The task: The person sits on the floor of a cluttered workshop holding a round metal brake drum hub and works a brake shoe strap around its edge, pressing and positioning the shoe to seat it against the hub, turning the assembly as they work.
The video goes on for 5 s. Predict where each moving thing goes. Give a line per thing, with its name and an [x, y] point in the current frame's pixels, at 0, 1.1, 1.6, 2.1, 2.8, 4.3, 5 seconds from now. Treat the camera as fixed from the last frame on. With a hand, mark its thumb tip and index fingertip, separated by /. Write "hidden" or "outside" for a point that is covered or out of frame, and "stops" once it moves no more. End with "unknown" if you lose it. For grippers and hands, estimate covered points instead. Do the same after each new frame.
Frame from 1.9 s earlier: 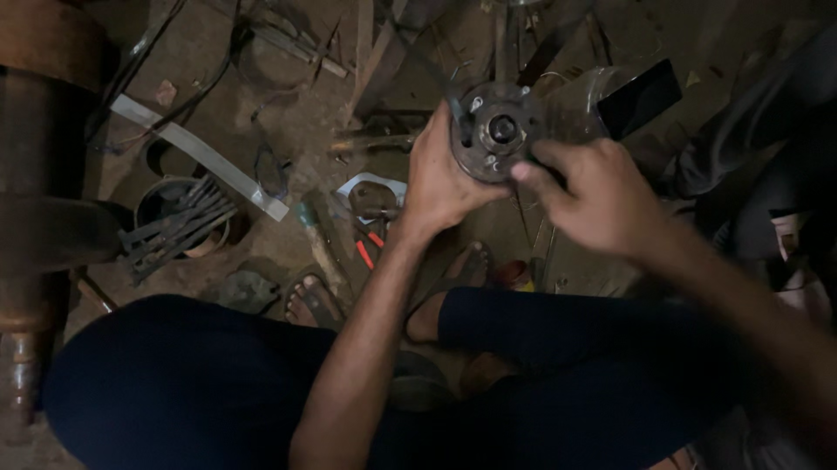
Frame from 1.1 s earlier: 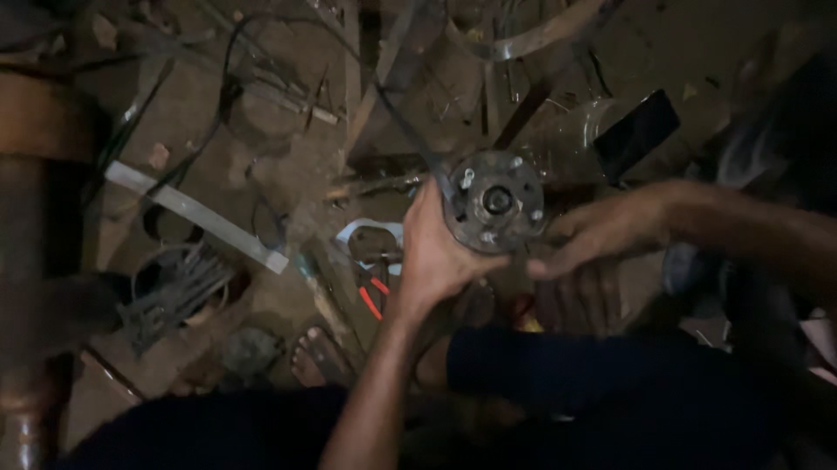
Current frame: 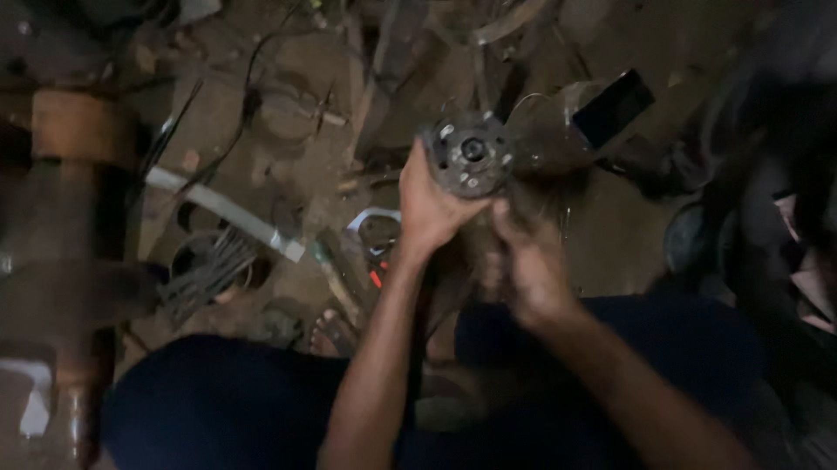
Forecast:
round metal hub with studs: [471, 153] [493, 123] [488, 140] [478, 136] [487, 149] [470, 165] [464, 173]
thin dark metal strap tool: hidden hidden [520, 127] [530, 98] [523, 123] [491, 123] [479, 126]
left hand: [490, 197]/[445, 140] [496, 183]/[466, 91] [475, 202]/[459, 98] [503, 194]/[433, 98] [503, 210]/[458, 107] [484, 224]/[447, 127] [483, 226]/[445, 133]
right hand: [503, 207]/[489, 222] [519, 98]/[519, 114] [525, 106]/[520, 129] [523, 102]/[534, 120] [521, 111]/[511, 102] [509, 118]/[491, 110] [484, 137]/[490, 131]

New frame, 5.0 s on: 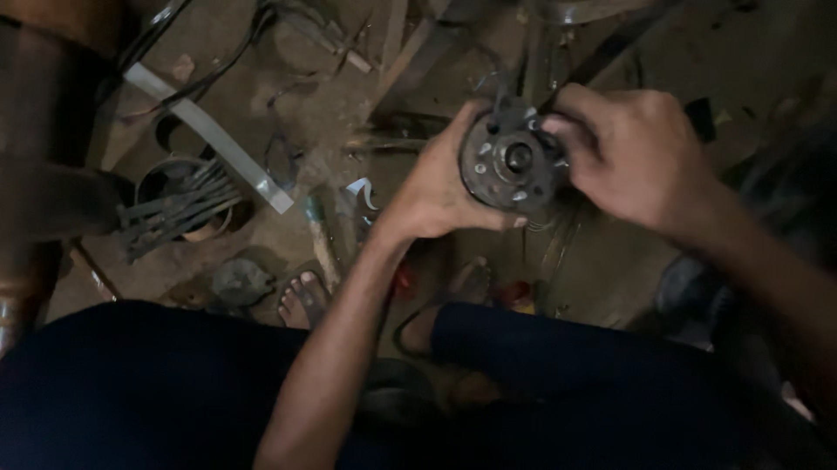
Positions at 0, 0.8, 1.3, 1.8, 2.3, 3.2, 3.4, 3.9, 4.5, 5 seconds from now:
round metal hub with studs: [514, 159] [522, 145] [527, 143] [521, 153] [517, 156] [519, 156] [520, 158] [523, 154] [527, 141] [514, 135]
thin dark metal strap tool: [549, 110] [564, 100] [573, 93] [548, 101] [547, 111] [554, 107] [552, 107] [549, 106] [552, 100] [563, 101]
left hand: [520, 223]/[504, 106] [529, 210]/[509, 100] [538, 206]/[510, 91] [527, 217]/[506, 101] [527, 220]/[507, 103] [529, 215]/[510, 102] [523, 220]/[505, 105] [529, 216]/[513, 100] [538, 203]/[519, 98] [540, 200]/[521, 108]
right hand: [553, 124]/[558, 119] [559, 112]/[585, 131] [598, 110]/[596, 90] [557, 114]/[562, 98] [558, 121]/[553, 94] [552, 118]/[535, 93] [555, 121]/[550, 96] [560, 120]/[572, 110] [565, 111]/[562, 86] [554, 98]/[569, 116]

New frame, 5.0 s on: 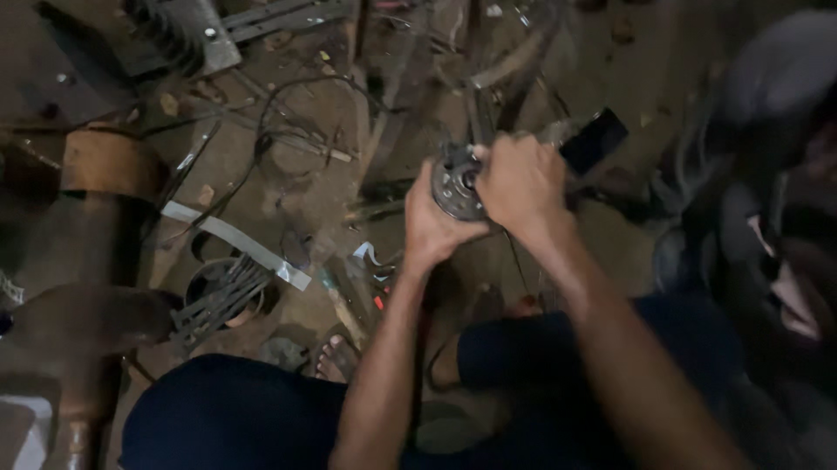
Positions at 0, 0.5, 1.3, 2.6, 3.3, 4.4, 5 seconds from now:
thin dark metal strap tool: [490, 150] [497, 149] [471, 158] [494, 164] hidden [486, 146] [491, 149]
left hand: [497, 222]/[461, 162] [496, 222]/[455, 155] [492, 232]/[454, 168] [499, 219]/[457, 161] [503, 220]/[454, 155] [434, 152]/[405, 127] [475, 152]/[472, 148]
right hand: [481, 149]/[498, 158] [511, 155]/[500, 143] [484, 171]/[474, 164] [494, 154]/[536, 160] [515, 181]/[535, 157] [515, 145]/[496, 135] [516, 143]/[485, 132]

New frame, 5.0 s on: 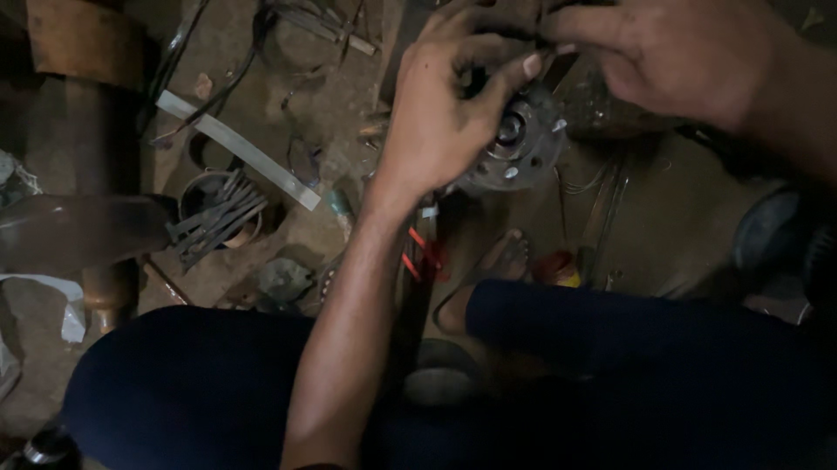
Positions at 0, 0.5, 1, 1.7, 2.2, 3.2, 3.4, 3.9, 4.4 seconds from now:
left hand: [526, 69]/[524, 60] [535, 68]/[529, 52] [525, 87]/[522, 59] [469, 54]/[444, 15] [477, 81]/[492, 84] [562, 189]/[494, 60] [547, 198]/[490, 67] [546, 181]/[492, 79] [543, 181]/[498, 63]
right hand: [600, 54]/[553, 30] [604, 40]/[544, 15] [551, 77]/[547, 54] [575, 51]/[567, 40] [569, 45]/[568, 42] [558, 61]/[559, 49] [558, 58]/[577, 54] [561, 65]/[588, 74] [552, 83]/[555, 65]

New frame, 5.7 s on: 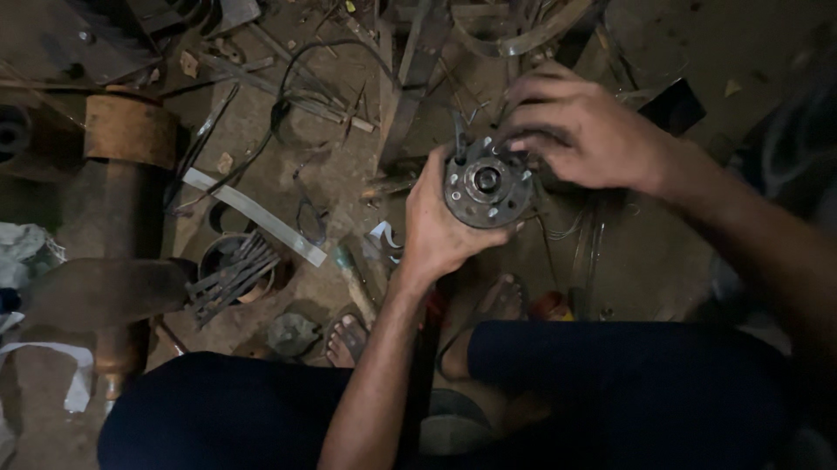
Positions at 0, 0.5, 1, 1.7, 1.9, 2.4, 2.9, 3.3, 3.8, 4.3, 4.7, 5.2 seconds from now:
round metal hub with studs: [488, 183] [488, 182] [491, 181] [495, 179] [498, 175] [513, 171] [504, 179] [502, 184] [504, 182] [504, 183] [511, 190] [511, 196]
thin dark metal strap tool: [507, 136] [510, 132] [501, 117] [528, 136] [530, 130] [538, 113] [536, 114] [516, 136] [518, 131] [530, 132] hidden hidden
left hand: [514, 225]/[467, 147] [515, 230]/[465, 148] [514, 229]/[466, 143] [523, 223]/[466, 141] [526, 216]/[464, 141] [548, 220]/[471, 133] [468, 145]/[478, 124] [488, 140]/[504, 139] [515, 187]/[488, 124] [530, 234]/[495, 142] [532, 249]/[504, 154] [532, 246]/[500, 162]
right hand: [523, 149]/[509, 133] [519, 146]/[515, 122] [504, 139]/[494, 110] [520, 137]/[550, 136] [514, 136]/[546, 144] [576, 130]/[558, 113] [569, 110]/[560, 109] [542, 151]/[522, 127] [523, 136]/[540, 128] [523, 133]/[537, 117] [539, 195]/[551, 125] [541, 189]/[561, 157]

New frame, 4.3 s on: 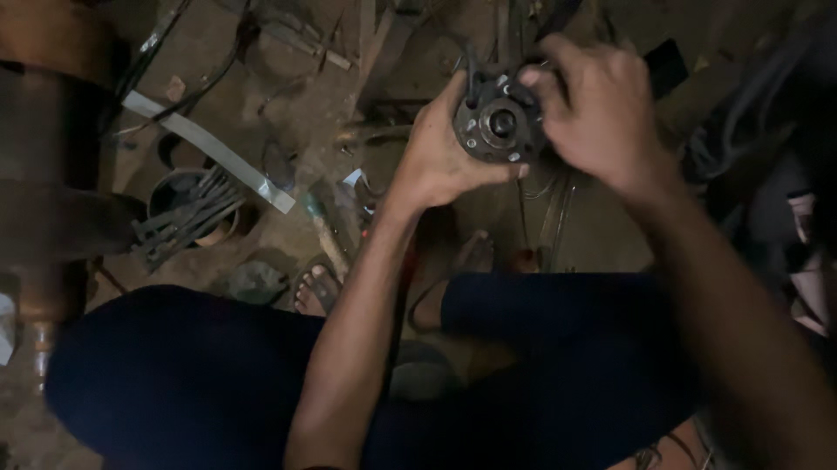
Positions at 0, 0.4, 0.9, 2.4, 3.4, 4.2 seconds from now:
round metal hub with studs: [501, 123] [509, 129] [507, 137] [499, 131] [516, 123] [518, 124]
left hand: [525, 176]/[495, 77] [526, 191]/[505, 89] [525, 190]/[500, 98] [495, 196]/[454, 77] [522, 182]/[483, 70] [520, 190]/[476, 69]
right hand: [527, 68]/[541, 52] [536, 137]/[556, 62] [539, 130]/[562, 98] unknown

